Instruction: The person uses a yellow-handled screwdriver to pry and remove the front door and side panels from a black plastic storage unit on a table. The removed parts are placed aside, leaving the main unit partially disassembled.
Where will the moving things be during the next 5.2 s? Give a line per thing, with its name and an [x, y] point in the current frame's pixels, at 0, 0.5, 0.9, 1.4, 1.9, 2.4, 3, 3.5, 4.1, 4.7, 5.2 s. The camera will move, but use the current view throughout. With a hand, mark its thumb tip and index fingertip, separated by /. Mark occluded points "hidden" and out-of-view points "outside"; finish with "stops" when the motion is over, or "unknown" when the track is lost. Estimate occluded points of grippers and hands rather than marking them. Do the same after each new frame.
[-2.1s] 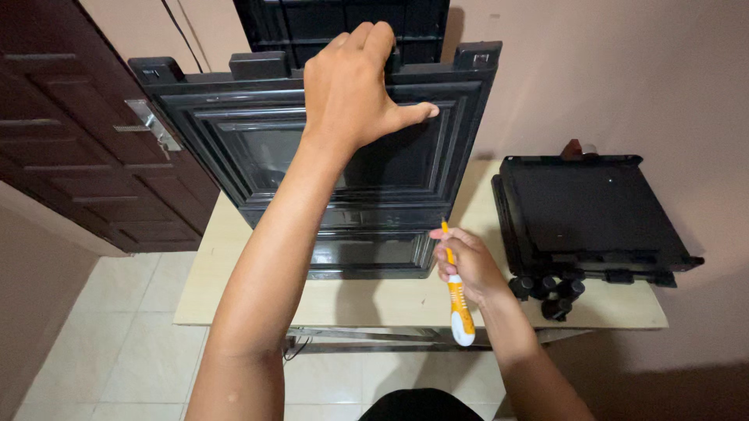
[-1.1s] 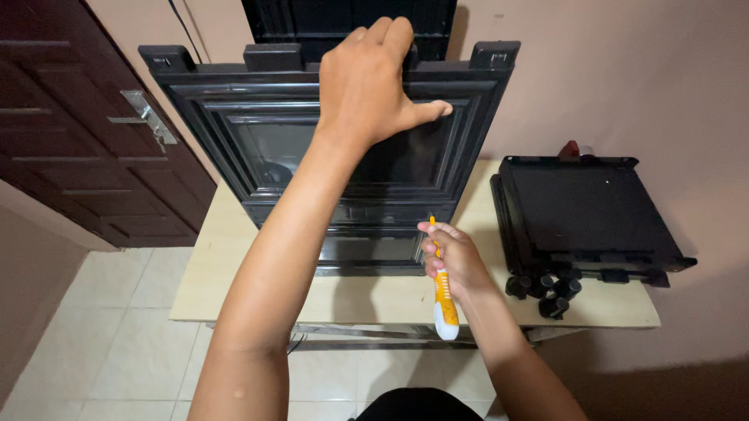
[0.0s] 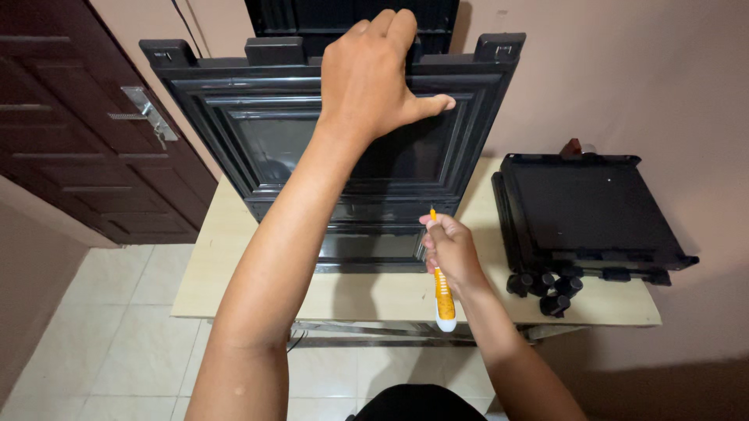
yellow-handled screwdriver: [440, 276] [440, 289] [438, 291] [341, 290] [272, 274] [256, 266] [251, 269] [262, 270] [272, 264] [276, 263] [424, 263]
black plastic side panel: [335, 134] [335, 134] [335, 134] [335, 134] [335, 134] [335, 134] [335, 134] [335, 134] [335, 134] [335, 134] [318, 113]
left hand: [449, 104]/[401, 50] [439, 96]/outside [221, 162]/[194, 146] [241, 183]/[246, 168] [237, 185]/[237, 174] [233, 182]/[238, 176] [237, 181]/[240, 177] [240, 183]/[242, 178] [239, 184]/[243, 179] [237, 182]/[242, 176] [244, 189]/[249, 183]
right hand: [430, 223]/[421, 221] [425, 237]/[413, 237] [418, 241]/[406, 245] [320, 239]/[308, 249] [265, 220]/[256, 224] [252, 213]/[247, 220] [254, 208]/[244, 217] [266, 210]/[257, 216] [272, 206]/[264, 214] [275, 212]/[266, 221] [436, 226]/[437, 230]

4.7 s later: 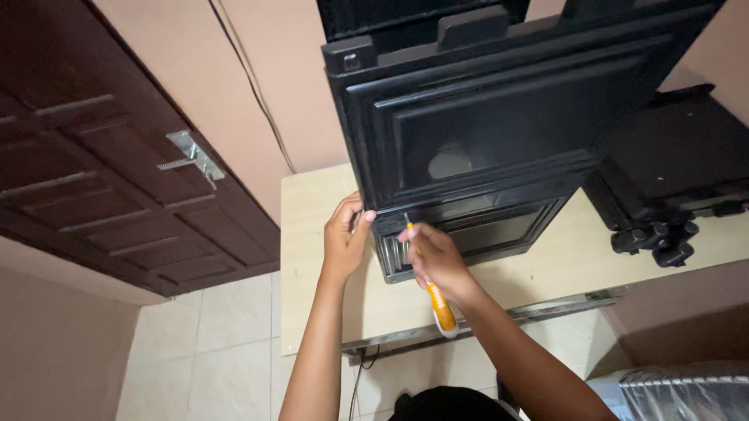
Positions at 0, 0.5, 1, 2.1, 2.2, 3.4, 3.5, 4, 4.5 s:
yellow-handled screwdriver: [429, 284] [577, 250] [600, 212] [598, 215] [598, 213] [604, 212] [602, 212] [602, 210] [621, 202]
black plastic side panel: [491, 129] [489, 132] [479, 140] [483, 137] [481, 137] [483, 135] [483, 132] stops
right hand: [414, 233]/[404, 243] [582, 209]/[580, 213] [594, 171]/[588, 174] [592, 173]/[593, 171] [594, 173]/[594, 170] [599, 171]/[602, 173] [597, 172]/[601, 171] [598, 170]/[599, 169] [609, 166]/[610, 147]

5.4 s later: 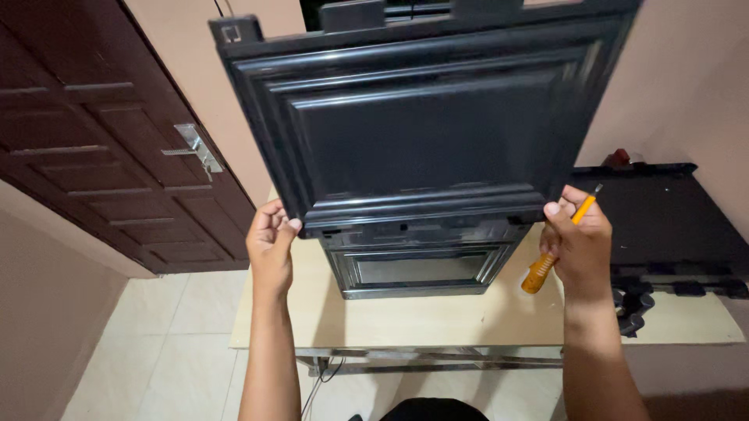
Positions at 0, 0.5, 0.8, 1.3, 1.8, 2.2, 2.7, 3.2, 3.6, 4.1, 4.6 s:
yellow-handled screwdriver: [561, 242] [553, 265] [571, 291] [640, 349] [684, 418] outside outside outside [674, 412] [552, 352] [559, 303]
black plastic side panel: [421, 138] [393, 178] [422, 205] [540, 218] [673, 227] [663, 226] [663, 220] [669, 223] [670, 222] [657, 224] [657, 224]
left hand: [296, 221]/[290, 202] [272, 230]/[282, 221] [294, 235]/[306, 226] [407, 236]/[412, 227] [585, 242]/[580, 234] [591, 227]/[585, 226] [594, 222]/[584, 224] [595, 236]/[574, 233] [591, 243]/[576, 235] [545, 273]/[540, 245] [433, 262]/[402, 230]
right hand: [552, 205]/[557, 189] [543, 225]/[532, 212] [582, 247]/[552, 240] [729, 301]/[669, 309] outside/[696, 367] outside/[715, 394] outside/[726, 404] outside/[711, 402] [707, 376]/[660, 374] [542, 339]/[523, 343] [545, 293]/[533, 288]

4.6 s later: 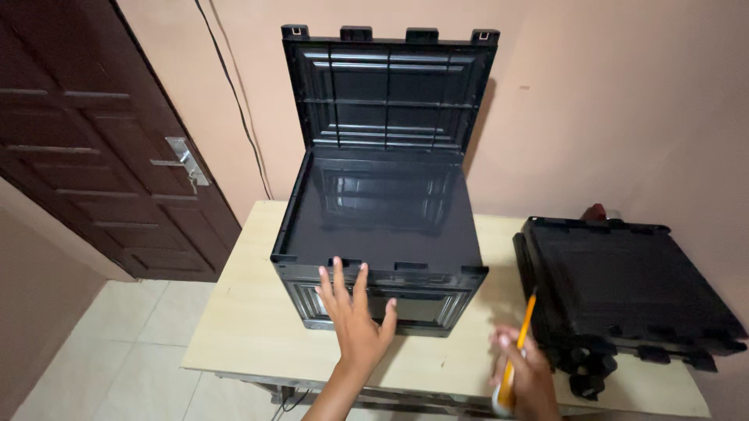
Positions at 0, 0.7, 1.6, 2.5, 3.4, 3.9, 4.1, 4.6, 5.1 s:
yellow-handled screwdriver: [517, 351] [489, 308] [527, 272] [436, 328] [503, 267] [499, 235] [500, 238] [532, 268] [487, 354]
black plastic storage unit: [380, 222] [377, 227] [394, 237] [389, 238] [384, 236] [392, 235] [399, 239] [402, 246] [399, 249]
left hand: [390, 299]/[363, 264] [294, 265]/[271, 247] [377, 342]/[326, 308] [304, 188]/[310, 185] [297, 247]/[297, 244] [323, 288]/[315, 282] [331, 296]/[321, 288] [289, 282]/[306, 266] [298, 168]/[305, 165]
right hand: [504, 340]/[494, 333] [464, 295]/[484, 275] [501, 260]/[530, 242] [411, 304]/[428, 303] [488, 264]/[494, 268] [487, 235]/[490, 237] [488, 240]/[488, 239] [513, 262]/[508, 255] [468, 326]/[488, 327]

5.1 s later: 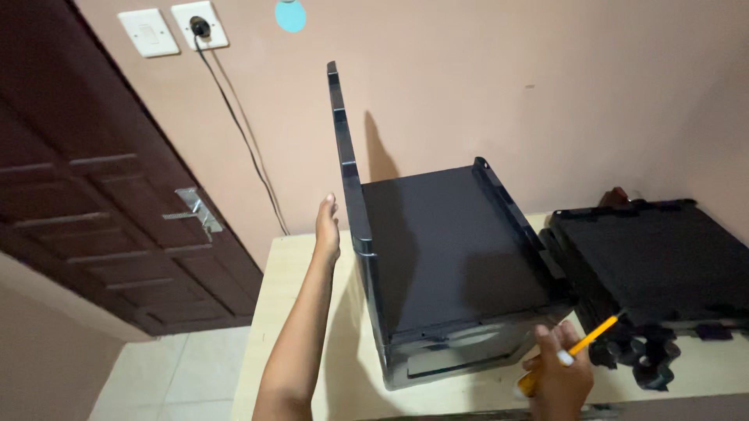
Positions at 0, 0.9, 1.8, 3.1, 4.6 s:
yellow-handled screwdriver: [566, 357] [538, 302] hidden [553, 322] [552, 392]
black plastic storage unit: [451, 263] [437, 259] [436, 285] [432, 284] [439, 287]
left hand: [328, 199]/[331, 194] [309, 199]/[332, 193] [308, 302]/[318, 291] [339, 291]/[323, 281] outside/[530, 393]
right hand: [540, 331]/[559, 328] [516, 286]/[524, 279] [503, 165]/[491, 170] [544, 306]/[540, 303] [559, 378]/[539, 371]

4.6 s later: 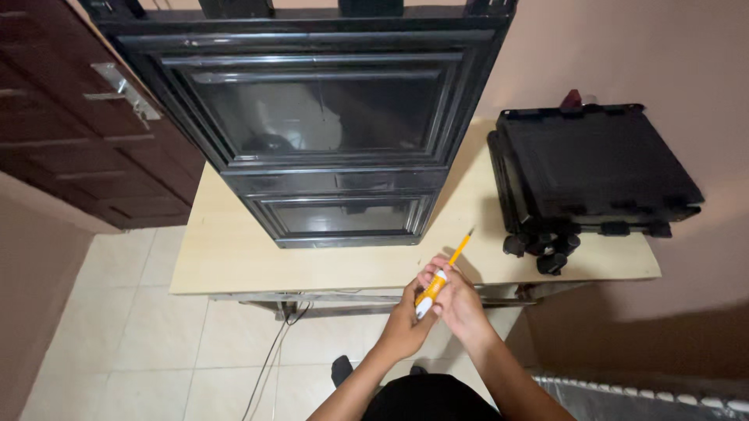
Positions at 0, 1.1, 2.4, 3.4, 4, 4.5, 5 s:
yellow-handled screwdriver: [440, 278] [420, 252] [428, 236] stops
left hand: [434, 311]/[420, 279] [421, 280]/[411, 253] [429, 253]/[432, 246] [426, 252]/[441, 254] stops
right hand: [450, 267]/[435, 262] [441, 162]/[433, 139] stops

